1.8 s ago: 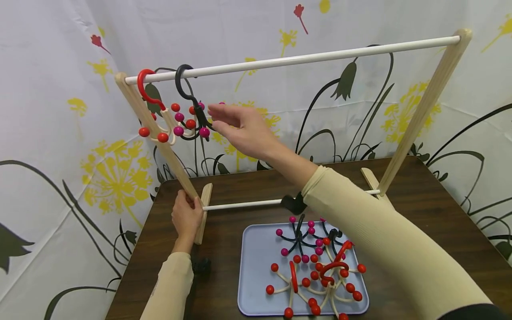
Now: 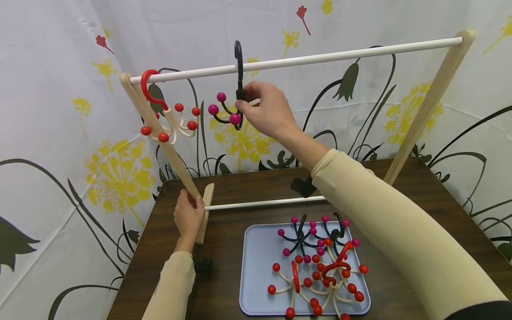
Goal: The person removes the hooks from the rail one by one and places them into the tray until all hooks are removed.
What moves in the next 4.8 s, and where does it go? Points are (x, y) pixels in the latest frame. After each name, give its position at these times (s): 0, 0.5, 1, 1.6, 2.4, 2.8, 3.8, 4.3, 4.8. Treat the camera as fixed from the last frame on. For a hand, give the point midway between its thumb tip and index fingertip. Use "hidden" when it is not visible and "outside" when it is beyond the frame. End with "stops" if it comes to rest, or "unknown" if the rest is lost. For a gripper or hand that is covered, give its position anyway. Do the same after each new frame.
black hook hanger with pink balls: (241, 95) (259, 134) (255, 204) (259, 231) (264, 237) stops
right hand: (228, 101) (246, 141) (244, 206) (247, 233) (254, 237) (256, 234) (260, 229) (262, 215) (205, 164)

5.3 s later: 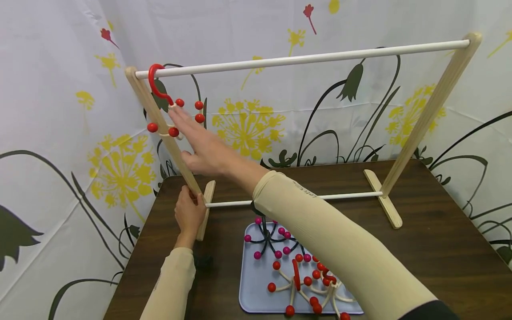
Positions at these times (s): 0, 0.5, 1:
red and cream hook hanger with red balls: (173, 108) (193, 101) (218, 104)
right hand: (170, 131) (186, 122) (209, 110)

